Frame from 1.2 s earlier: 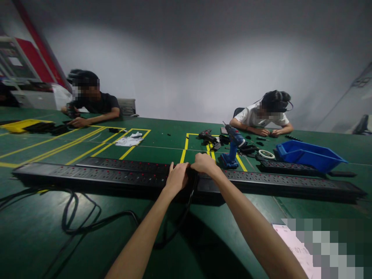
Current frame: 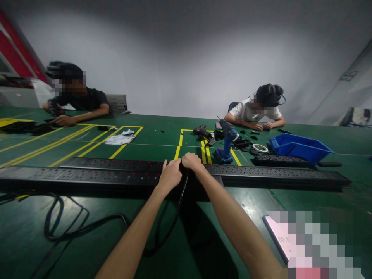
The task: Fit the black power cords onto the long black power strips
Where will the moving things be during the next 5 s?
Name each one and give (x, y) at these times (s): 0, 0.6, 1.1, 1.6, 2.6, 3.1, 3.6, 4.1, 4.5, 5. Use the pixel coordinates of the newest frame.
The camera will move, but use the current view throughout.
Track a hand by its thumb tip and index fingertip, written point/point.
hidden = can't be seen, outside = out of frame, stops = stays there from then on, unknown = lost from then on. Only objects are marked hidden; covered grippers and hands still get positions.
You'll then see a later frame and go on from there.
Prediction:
black power cord with plug: hidden (186, 174) (187, 174) (185, 174) (188, 173) (190, 208) (190, 202) stops
left hand: (177, 170)/(183, 161) (178, 168)/(186, 163) stops

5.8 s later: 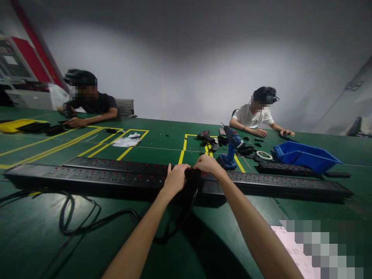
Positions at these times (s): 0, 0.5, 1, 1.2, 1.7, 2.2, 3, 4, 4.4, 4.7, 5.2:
black power cord with plug: (195, 175) (191, 176) (191, 176) (191, 175) (191, 175) (190, 177) (191, 178) (191, 177) (191, 177) (187, 175) (191, 212)

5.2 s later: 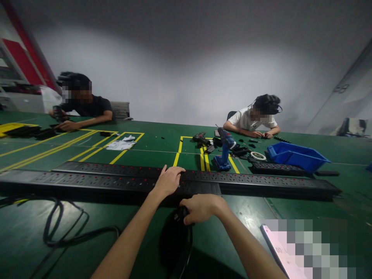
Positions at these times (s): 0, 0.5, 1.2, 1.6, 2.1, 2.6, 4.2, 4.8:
black power cord with plug: (184, 215) (188, 209) (188, 209) (188, 209) (188, 209) (190, 175) hidden (184, 177)
right hand: (187, 225)/(183, 211) (232, 168)/(235, 176) (222, 167)/(225, 175) (224, 167)/(225, 173) (190, 212)/(193, 203) (188, 176)/(190, 171) unknown

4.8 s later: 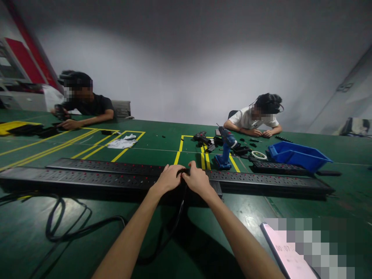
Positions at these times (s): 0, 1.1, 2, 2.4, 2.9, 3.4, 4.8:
black power cord with plug: (185, 175) (191, 161) (191, 206) (191, 206) (191, 206) (191, 206) (186, 172)
long black power strip: (209, 176) (209, 176) (206, 175) (201, 175) (198, 175) stops
right hand: (185, 173)/(189, 166) (190, 159)/(190, 154) (227, 166)/(229, 174) (222, 166)/(223, 174) (220, 166)/(220, 173) (218, 165)/(219, 173) (186, 171)/(190, 171)

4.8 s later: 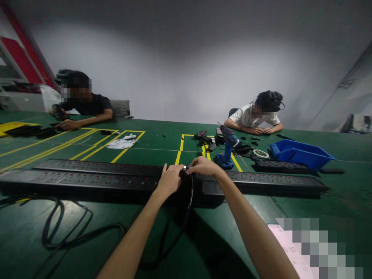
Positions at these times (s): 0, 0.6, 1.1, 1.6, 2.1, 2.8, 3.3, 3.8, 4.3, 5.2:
black power cord with plug: (188, 173) (191, 175) (189, 174) (187, 175) (186, 175) (185, 175) (194, 160) (184, 211) (189, 207) (189, 207)
right hand: (188, 172)/(193, 172) (190, 170)/(192, 172) (185, 165)/(188, 163) unknown

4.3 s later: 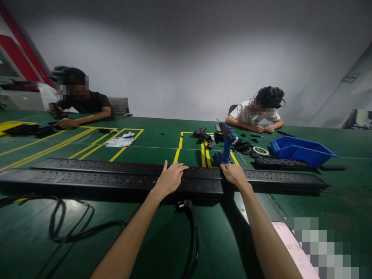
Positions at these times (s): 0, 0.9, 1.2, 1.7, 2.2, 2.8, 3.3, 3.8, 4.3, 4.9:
black power cord with plug: (187, 205) (187, 205) (187, 205) (186, 207) (188, 171) (188, 172) (186, 172) stops
long black power strip: (198, 172) (191, 172) stops
left hand: (182, 170)/(189, 167) (178, 171)/(186, 167) (177, 171)/(186, 167) (176, 171)/(185, 169) (177, 173)/(185, 166) (176, 173)/(183, 166) (175, 172)/(182, 164) (176, 171)/(182, 165) (177, 171)/(184, 166) (181, 172)/(185, 167)
right hand: (222, 163)/(226, 170) (215, 163)/(218, 169) (214, 163)/(217, 170) (182, 205)/(185, 200) (189, 172)/(191, 168) (188, 165)/(191, 167) (183, 162)/(186, 160) (183, 163)/(186, 162) (187, 160)/(188, 163) (186, 170)/(189, 164)

